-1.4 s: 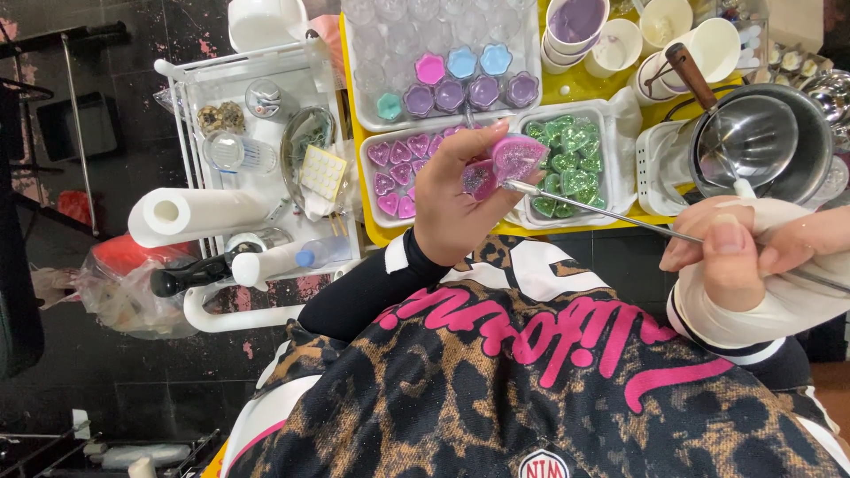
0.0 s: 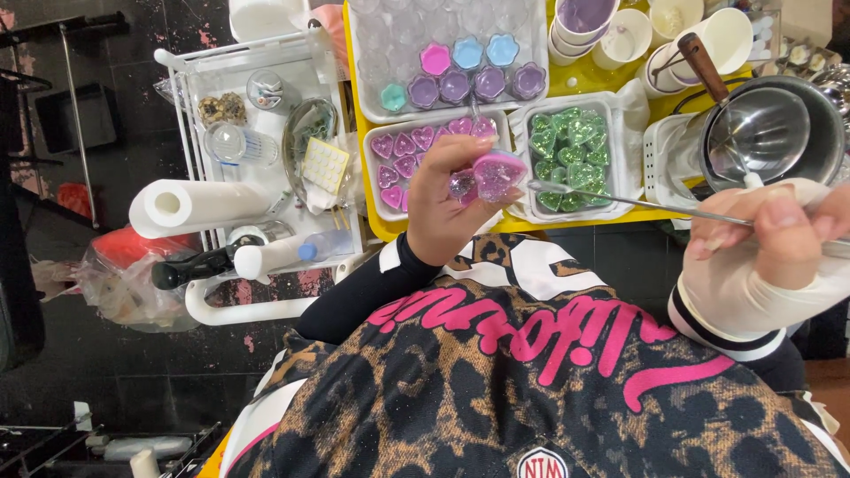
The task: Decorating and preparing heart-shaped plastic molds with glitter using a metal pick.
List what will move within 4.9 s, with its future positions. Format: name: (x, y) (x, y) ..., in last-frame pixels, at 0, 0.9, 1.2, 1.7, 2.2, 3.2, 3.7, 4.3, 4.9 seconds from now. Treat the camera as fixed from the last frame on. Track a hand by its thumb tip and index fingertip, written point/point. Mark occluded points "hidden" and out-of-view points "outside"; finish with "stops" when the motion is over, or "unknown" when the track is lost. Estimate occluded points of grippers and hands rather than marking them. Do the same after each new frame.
pink glittery heart-shaped mold: (489, 178) (463, 175) (463, 174) (457, 173) (497, 184) (510, 184) (522, 193) (531, 222) (522, 233)
long metal pick: (704, 215) (643, 211) (640, 203) (629, 197) (773, 208) (686, 251) (602, 120) (543, 160) (518, 174)
left hand: (514, 195)/(485, 147) (449, 198)/(471, 130) (446, 197)/(473, 127) (437, 194)/(467, 126) (515, 205)/(493, 149) (524, 203)/(504, 153) (537, 218)/(526, 161) (524, 262)/(552, 181) (515, 220)/(556, 213)
right hand: (784, 218)/(796, 237) (690, 191)/(722, 210) (687, 183)/(718, 212) (671, 182)/(698, 200) (808, 203)/(779, 221) (731, 256)/(726, 265) (609, 230)/(638, 186) (560, 247)/(606, 225) (551, 242)/(562, 224)

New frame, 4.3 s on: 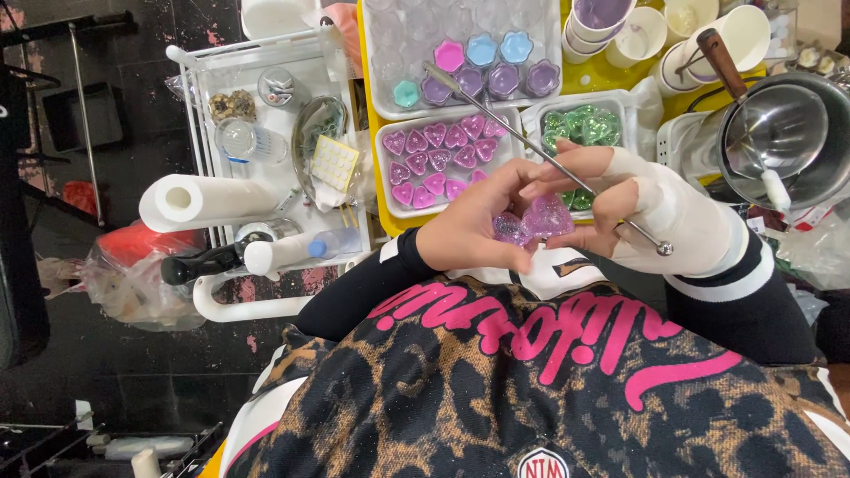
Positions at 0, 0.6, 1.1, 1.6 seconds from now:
pink glittery heart-shaped mold: (535, 220) (526, 231) (527, 217) (518, 220)
long metal pick: (547, 158) (522, 172) (625, 139) (635, 215)
left hand: (528, 261)/(557, 179) (519, 219)/(560, 211) (521, 201)/(562, 196) (512, 210)/(553, 207)
right hand: (564, 246)/(611, 223) (555, 241)/(566, 222) (652, 242)/(665, 206) (822, 293)/(695, 267)

